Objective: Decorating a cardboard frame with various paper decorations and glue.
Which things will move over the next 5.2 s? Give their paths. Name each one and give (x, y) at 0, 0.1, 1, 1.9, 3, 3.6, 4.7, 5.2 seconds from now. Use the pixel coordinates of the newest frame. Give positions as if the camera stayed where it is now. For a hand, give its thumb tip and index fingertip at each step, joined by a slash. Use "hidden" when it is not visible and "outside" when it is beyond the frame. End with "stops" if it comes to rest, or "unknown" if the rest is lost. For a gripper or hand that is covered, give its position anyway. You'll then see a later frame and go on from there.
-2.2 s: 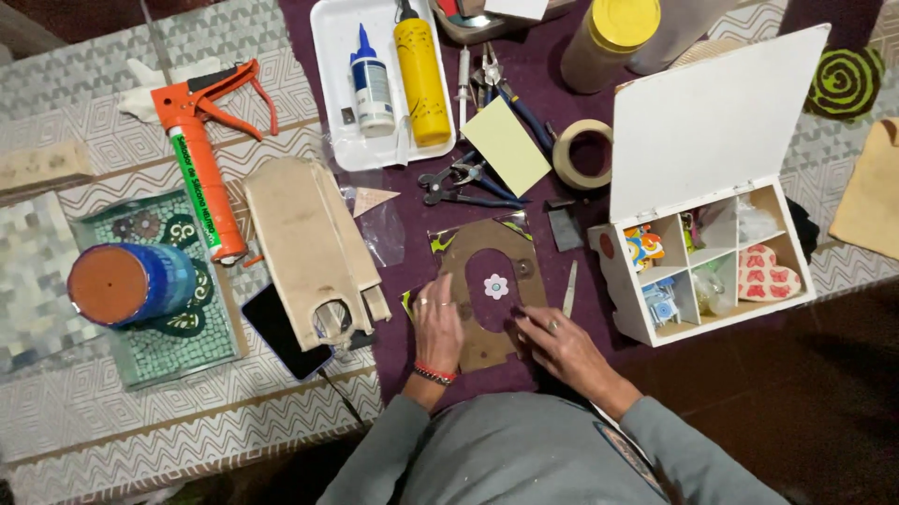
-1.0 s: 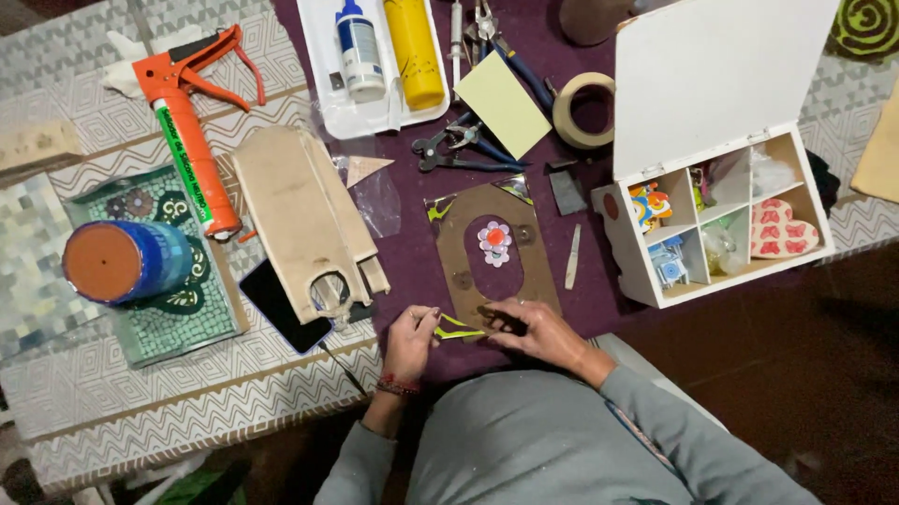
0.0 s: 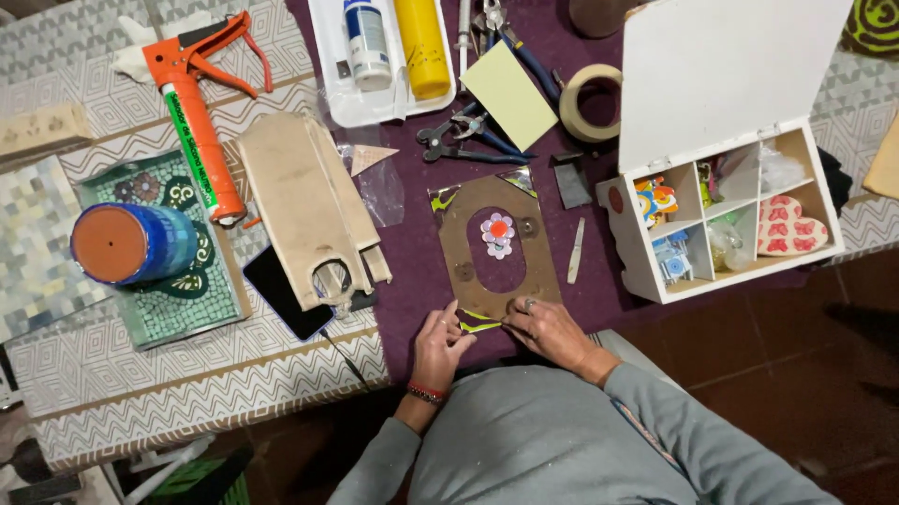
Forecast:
green and black triangular piece with pale back: (368, 157) (368, 157) (368, 157) (368, 157) (368, 157) (391, 139) (545, 318) (520, 350)
left hand: (473, 339)/(455, 301) (471, 337)/(456, 302) (469, 337)/(460, 304) (471, 338)/(457, 301) (382, 200)/(387, 173) (382, 152)/(383, 130) (472, 332)/(456, 318) (478, 340)/(464, 305)
right hand: (509, 325)/(508, 325) (509, 326)/(511, 326) (512, 328)/(510, 320) (539, 231)/(538, 221) (505, 133)/(530, 83) (492, 333)/(498, 325) (557, 328)/(548, 313) (512, 337)/(510, 325)

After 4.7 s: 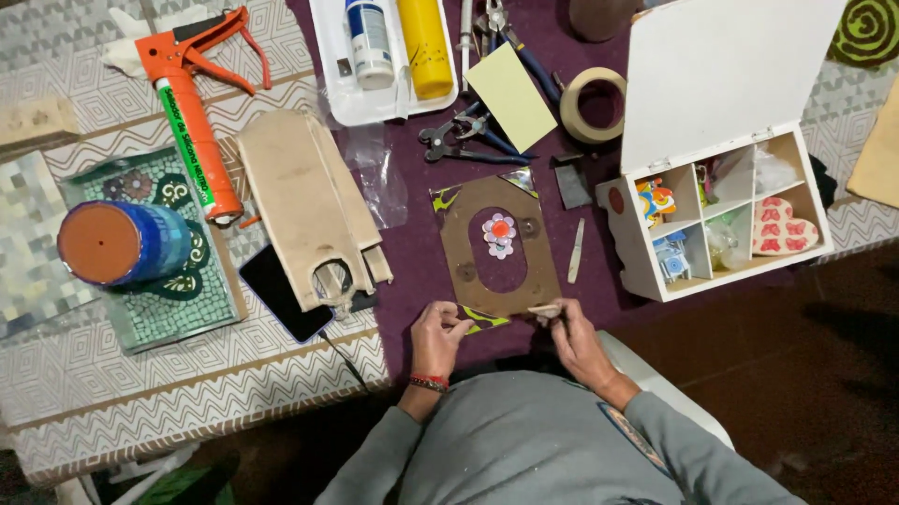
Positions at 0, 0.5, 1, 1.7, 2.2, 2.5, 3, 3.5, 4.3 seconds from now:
green and black triangular piece with pale back: (545, 310) (521, 342) (521, 341) (523, 341) (523, 340) (561, 300) (566, 276) (532, 312) (549, 300)
left hand: (471, 325)/(456, 312) (477, 333)/(463, 299) (478, 335)/(466, 301) (477, 339)/(457, 293) (476, 335)/(463, 301) (475, 337)/(462, 300) (474, 336)/(461, 297) (480, 340)/(454, 292) (524, 324)/(538, 277)
right hand: (556, 321)/(547, 306) (512, 330)/(510, 318) (518, 333)/(522, 333) (519, 334)/(529, 336) (522, 332)/(527, 334) (548, 317)/(543, 285) (581, 290)/(569, 275) (557, 306)/(538, 308) (574, 314)/(582, 280)

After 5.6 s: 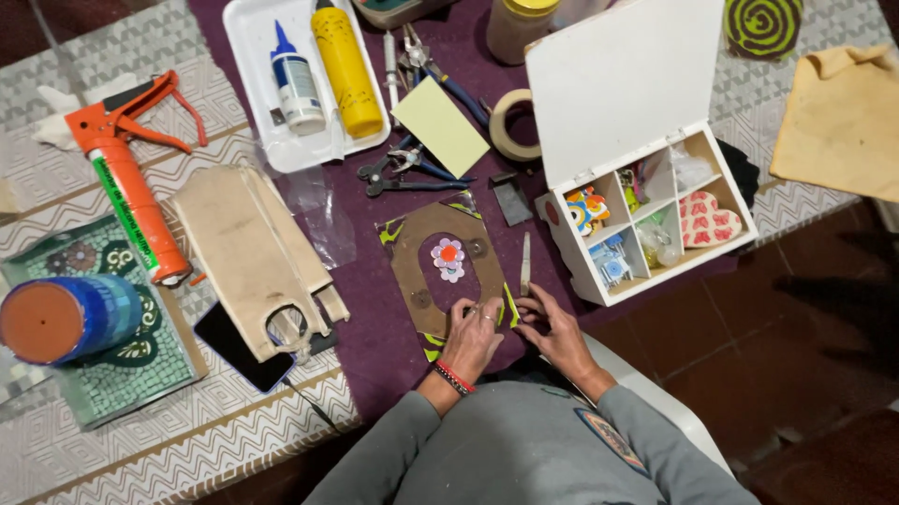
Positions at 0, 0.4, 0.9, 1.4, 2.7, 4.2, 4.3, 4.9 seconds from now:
left hand: (497, 338)/(499, 301) (500, 337)/(502, 302) (494, 338)/(500, 303) (495, 339)/(500, 305) (498, 339)/(502, 305) (441, 320)/(465, 290) (434, 311)/(453, 285) (454, 271)/(437, 222)

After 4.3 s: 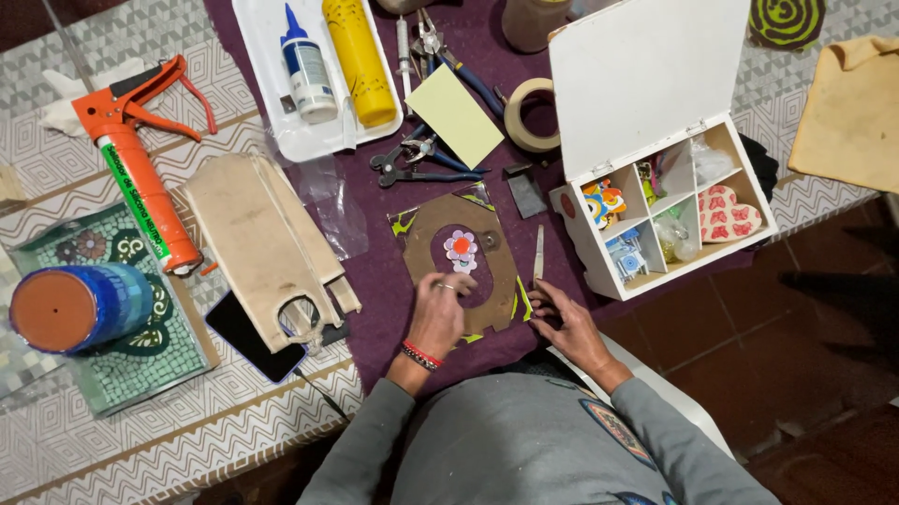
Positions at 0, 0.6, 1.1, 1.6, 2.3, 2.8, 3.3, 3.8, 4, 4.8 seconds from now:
purple flower with red center: (461, 245) (462, 246) (441, 230) (441, 244) stops
white flower with blue center: (465, 262) (465, 262) (465, 262) (465, 262) (478, 286) (489, 304) (498, 329) (492, 328) stops
left hand: (447, 305)/(467, 279) (467, 265)/(451, 215) (445, 247)/(413, 203) (445, 260)/(436, 214) (476, 260)/(474, 263) (470, 309)/(498, 275) (484, 339)/(494, 285) (487, 352)/(471, 292) (495, 346)/(479, 297) (493, 338)/(477, 294)

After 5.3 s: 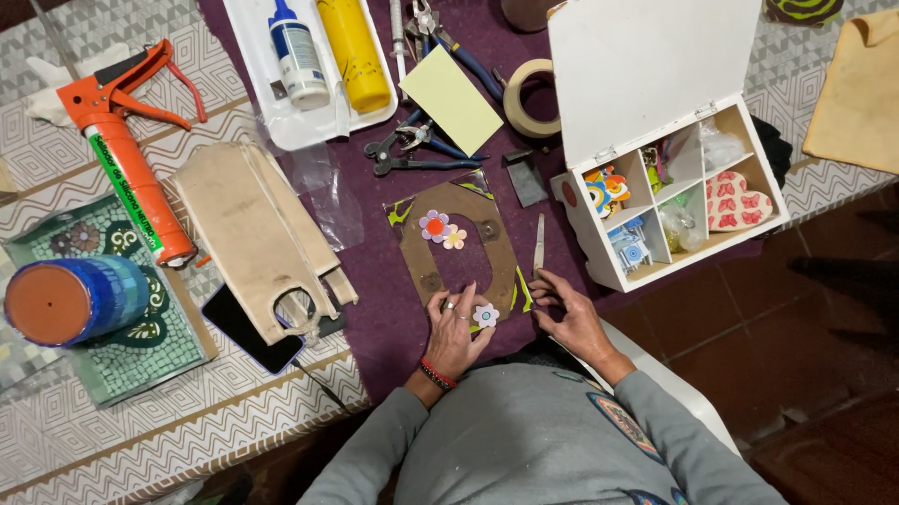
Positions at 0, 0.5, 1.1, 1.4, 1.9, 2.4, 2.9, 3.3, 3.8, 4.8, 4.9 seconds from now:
left hand: (490, 325)/(474, 282) (464, 339)/(434, 297) (452, 346)/(418, 308) (450, 347)/(416, 308) (450, 347)/(419, 308) (449, 348)/(421, 307) (448, 348)/(426, 310) (450, 348)/(402, 307) (449, 348)/(408, 308) stops
right hand: (534, 314)/(538, 271) (536, 315)/(538, 271) (498, 331)/(505, 325) (503, 326)/(519, 313) (515, 326)/(542, 281) (499, 334)/(500, 286) (495, 329)/(485, 291) stops

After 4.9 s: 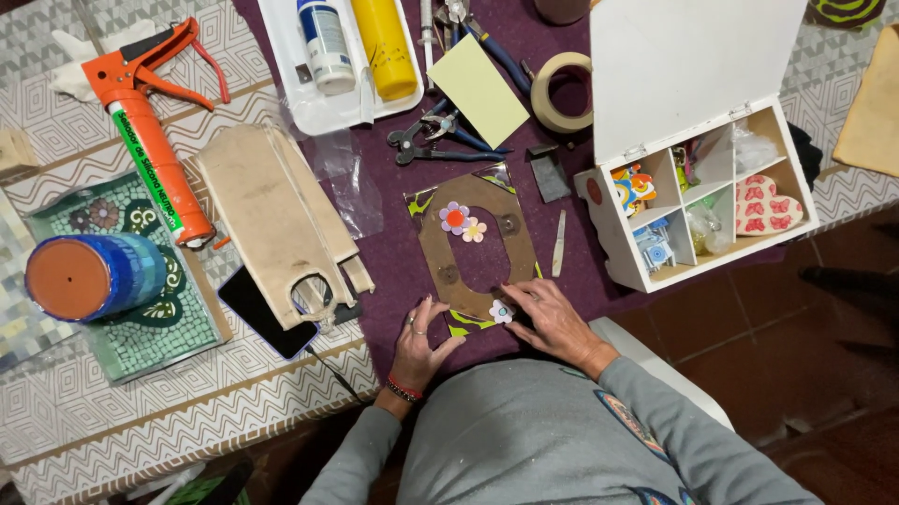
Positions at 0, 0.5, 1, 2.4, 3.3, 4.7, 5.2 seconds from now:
green and black triangular piece with pale back: (538, 272) (539, 291) stops
right hand: (512, 323)/(506, 285) (554, 320)/(569, 266) (544, 315)/(568, 263) (545, 319)/(536, 261) (550, 317)/(538, 259) (547, 316)/(536, 260) (545, 315)/(533, 253)

